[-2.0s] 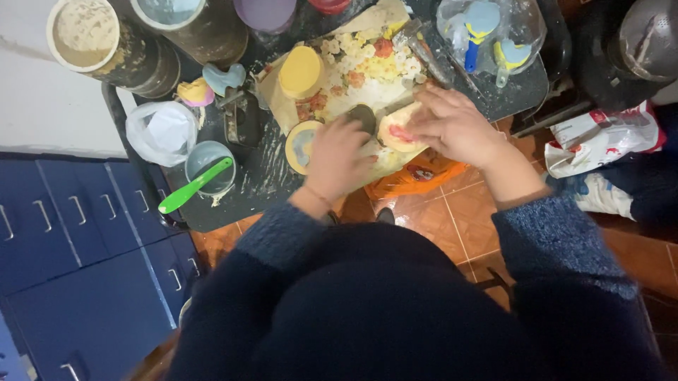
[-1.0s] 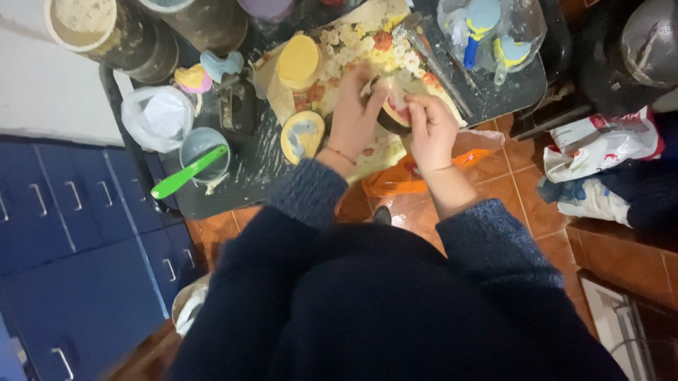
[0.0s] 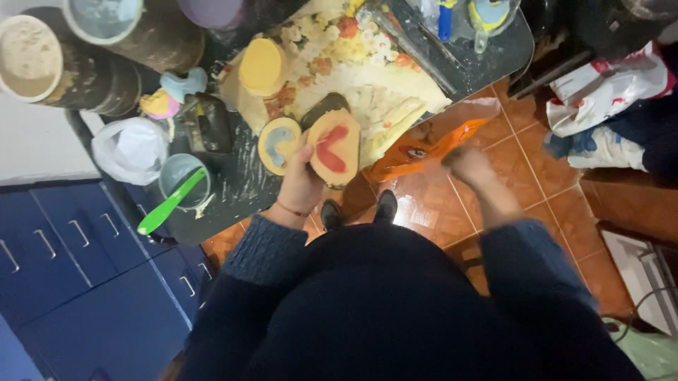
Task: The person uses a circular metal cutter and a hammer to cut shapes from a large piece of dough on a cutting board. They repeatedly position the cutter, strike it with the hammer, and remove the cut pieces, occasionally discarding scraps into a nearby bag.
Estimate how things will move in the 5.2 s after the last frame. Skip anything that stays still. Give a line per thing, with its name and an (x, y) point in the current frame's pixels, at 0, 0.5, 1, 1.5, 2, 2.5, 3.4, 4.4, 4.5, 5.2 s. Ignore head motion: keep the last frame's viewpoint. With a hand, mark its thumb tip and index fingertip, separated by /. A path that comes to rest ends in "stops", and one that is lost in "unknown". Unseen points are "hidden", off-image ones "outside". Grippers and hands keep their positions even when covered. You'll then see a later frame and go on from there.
hammer: (413, 50) (413, 50) (416, 36) (429, 99) (377, 141) (275, 196) hidden (450, 11) stops
plaster mold with large red arch: (334, 147) (350, 86) (354, 62) hidden hidden hidden hidden (347, 54) (342, 50) outside
oval metal flask ring: (332, 157) (343, 92) (354, 69) (356, 88) (351, 109) (245, 213) (262, 236) (412, 34) stops
flat yellow plaster disc: hidden hidden hidden (361, 87) (345, 115) (234, 240) (246, 261) (359, 54) (353, 51) (524, 122)
left hand: (309, 146)/(328, 123) (351, 74)/(339, 54) (369, 92)/(342, 33) (321, 74)/(344, 45) (298, 110)/(321, 78) (202, 268)/(204, 235) (207, 273)/(216, 244) (337, 40)/(350, 38) (336, 37)/(348, 36) (395, 5)/outside
right hand: (451, 159)/(444, 161) (414, 182)/(415, 182) (422, 67)/(443, 54) (440, 134)/(429, 151) (402, 170)/(402, 175) (300, 203)/(311, 205) (352, 172)/(325, 139) (362, 76)/(355, 28) (355, 84)/(351, 28) (538, 113)/(519, 108)

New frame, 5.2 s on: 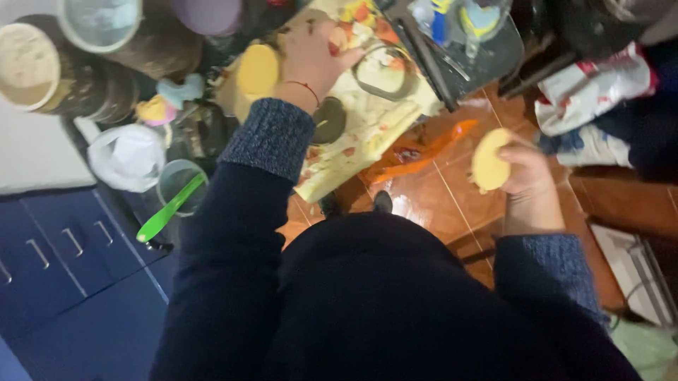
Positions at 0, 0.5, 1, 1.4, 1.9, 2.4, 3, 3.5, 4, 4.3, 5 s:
hammer: (426, 61) (426, 61) (426, 61) (426, 61) (426, 61) (426, 61) (408, 47) (352, 123) (329, 149) (340, 146) (327, 156)
plaster mold with large red arch: (341, 38) (318, 67) stops
oval metal flask ring: (385, 71) (385, 71) (385, 71) (384, 70) (376, 102) stops
oval metal flask base: (274, 166) (274, 166) (274, 166) (274, 166) (274, 166) (281, 150) (266, 130) (278, 126) (289, 133) (295, 135) (289, 138)
small round metal plate: hidden hidden hidden hidden hidden hidden (266, 126) (280, 121) (291, 130) (299, 132) (291, 132)
left hand: (359, 53)/(332, 32) (286, 49)/(272, 23) (280, 96)/(239, 47) (305, 112)/(307, 85) (341, 189)/(340, 178) (307, 171)/(250, 138) (235, 130)/(259, 109) (223, 117)/(251, 88) (242, 120)/(266, 98) (243, 123)/(268, 99) (237, 130)/(265, 104)
right hand: (505, 153)/(486, 146) (423, 135)/(416, 135) (429, 96)/(431, 92) (388, 94)/(402, 55) (385, 97)/(363, 72) (365, 101)/(368, 66) (419, 77)/(431, 64) (359, 151)/(351, 168) (353, 167)/(352, 187) (351, 169)/(351, 185) (344, 173)/(348, 185)

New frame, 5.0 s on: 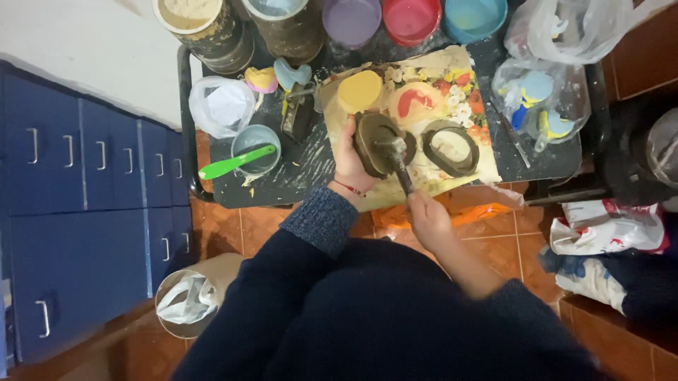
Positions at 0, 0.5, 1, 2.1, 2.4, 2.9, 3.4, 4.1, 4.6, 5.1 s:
hammer: (403, 175) (396, 172) (484, 119) (485, 110) stops
oval metal flask ring: (450, 149) (450, 149) (450, 149) (450, 149) (450, 149) (450, 149) (450, 149) (450, 149) (460, 140) (388, 162)
oval metal flask base: (378, 145) (369, 143) (373, 142) (373, 142) (373, 142) (373, 142) (383, 137) (509, 218) (380, 165) (386, 170)
orange pet food bag: (445, 215) (445, 215) (445, 215) (465, 215) (453, 217) (421, 210) stops
left hand: (346, 118)/(378, 108) (337, 116)/(370, 109) (341, 113)/(339, 108) (499, 208)/(491, 199) (460, 229)/(464, 225) (428, 217)/(408, 215) (389, 157)/(373, 99) (459, 257)/(487, 239) (386, 193)/(376, 138) (383, 196)/(374, 121)
right hand: (413, 195)/(410, 207) (410, 193)/(406, 209) (485, 141)/(478, 160) (474, 237)/(473, 238) (471, 247)/(469, 244) (473, 212)/(475, 219) (421, 177)/(420, 169) (511, 222)/(520, 222) (451, 161)/(477, 126) (382, 187)/(388, 124)

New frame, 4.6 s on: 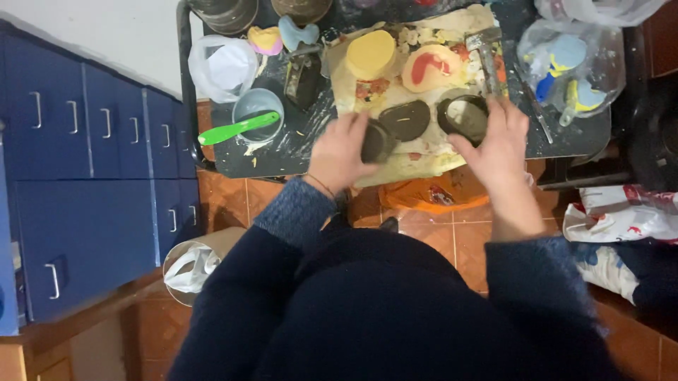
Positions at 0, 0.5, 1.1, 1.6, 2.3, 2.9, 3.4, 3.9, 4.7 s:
oval metal flask ring: (464, 119) (381, 139) (373, 134) (389, 122) (320, 129) (346, 120) (338, 114) (331, 114) (380, 125)
oval metal flask base: (374, 142) (379, 147) (373, 140) (390, 127) (321, 132) (348, 126) (340, 120) (333, 119) (381, 131)
dark oval metal lid: (405, 121) (405, 121) (404, 125) (441, 107) (397, 121) (345, 115) (339, 110) (331, 111) (381, 121)
metal screw clamp: (303, 78) (303, 78) (303, 78) (303, 78) (303, 78) (303, 78) (303, 78) (293, 46) (374, 117)
left hand: (378, 172)/(370, 112) (374, 175)/(365, 91) (367, 167)/(356, 106) (380, 147)/(383, 94) (398, 157)/(405, 107) (336, 145)/(341, 87) (338, 140)/(337, 84) (311, 72)/(284, 42) (383, 144)/(356, 86)
right hand: (451, 141)/(482, 102) (374, 165)/(382, 96) (409, 150)/(397, 109) (441, 130)/(449, 94) (398, 137)/(392, 138) (408, 120)/(407, 99) (358, 97)/(355, 77) (338, 145)/(324, 80) (385, 144)/(387, 71)

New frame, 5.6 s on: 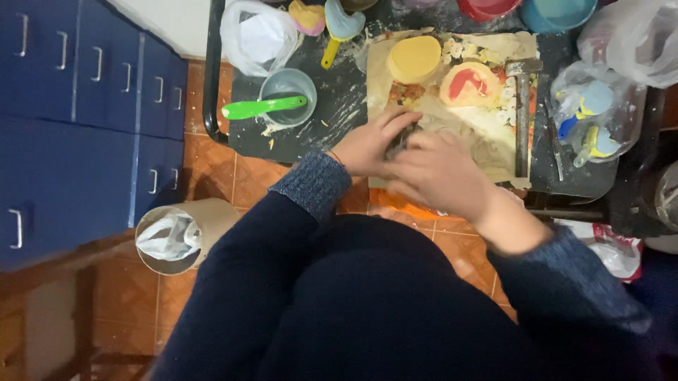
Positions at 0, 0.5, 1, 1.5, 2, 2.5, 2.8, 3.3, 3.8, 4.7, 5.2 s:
hammer: (522, 119) (522, 119) (522, 119) (522, 119) (522, 119) hidden hidden hidden hidden (550, 76) (543, 121)
oval metal flask ring: (403, 143) (399, 159) (406, 156) (400, 159) (288, 255) (338, 205) hidden hidden hidden hidden hidden
oval metal flask base: (402, 147) (398, 164) (406, 161) (401, 163) (292, 260) (339, 206) hidden hidden hidden hidden hidden
dark oval metal lid: (404, 139) (400, 156) (408, 153) (402, 153) (288, 250) (338, 202) hidden hidden hidden hidden hidden
metal screw clamp: (400, 138) (400, 151) (404, 147) (407, 144) (305, 238) (357, 192) hidden hidden hidden hidden hidden
thick yellow plaster block: (414, 59) (414, 59) (414, 59) (414, 59) (414, 59) hidden hidden hidden hidden (422, 30) (416, 85)
left hand: (396, 177)/(419, 113) (399, 177)/(413, 122) (399, 179)/(415, 119) (401, 192)/(407, 120) (298, 257)/(277, 255) (269, 337)/(263, 344) (273, 335)/(275, 349) (282, 335)/(282, 339) (279, 304)/(277, 305) (456, 49)/outside (456, 58)/(464, 44)
right hand: (392, 193)/(386, 170) (391, 152)/(399, 141) (404, 146)/(413, 143) (406, 153)/(419, 144) (289, 255)/(302, 245) (348, 198)/(347, 215) (369, 127)/(376, 133) (352, 131)/(362, 136) (367, 193)/(367, 181) (537, 102)/(555, 94) (509, 157)/(513, 145)

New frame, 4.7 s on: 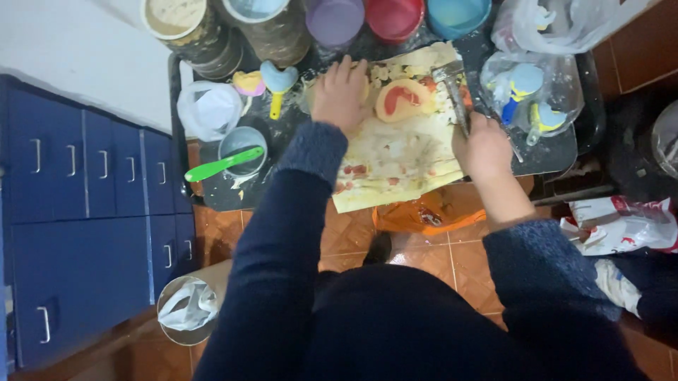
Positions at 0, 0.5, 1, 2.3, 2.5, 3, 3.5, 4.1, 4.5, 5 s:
hammer: (458, 106) (454, 149) (400, 166) (435, 108) stops
thick yellow plaster block: (355, 90) (360, 137) (378, 149) (370, 150) (370, 152) (369, 151) (368, 152) (372, 147) (372, 147) (334, 111)
thin metal knife: (511, 143) (511, 143) (511, 143) (495, 141) (426, 151) (400, 154) (396, 152) (393, 157) (390, 162) (414, 161)
left hand: (370, 104)/(360, 60) (365, 114)/(372, 101) (370, 121)/(381, 121) (376, 124)/(380, 121) (376, 126)/(380, 122) (375, 130)/(380, 126) (374, 133)/(378, 126) (375, 135)/(378, 128) (374, 136)/(378, 124) (324, 88)/(332, 80)
right hand: (457, 128)/(473, 118) (445, 181)/(447, 170) (413, 200)/(414, 196) (493, 136)/(500, 138) (441, 155)/(440, 142) (405, 150)/(421, 157) (402, 153)/(428, 161) (394, 158)/(405, 157) (392, 158)/(400, 169) (416, 156)/(417, 165)

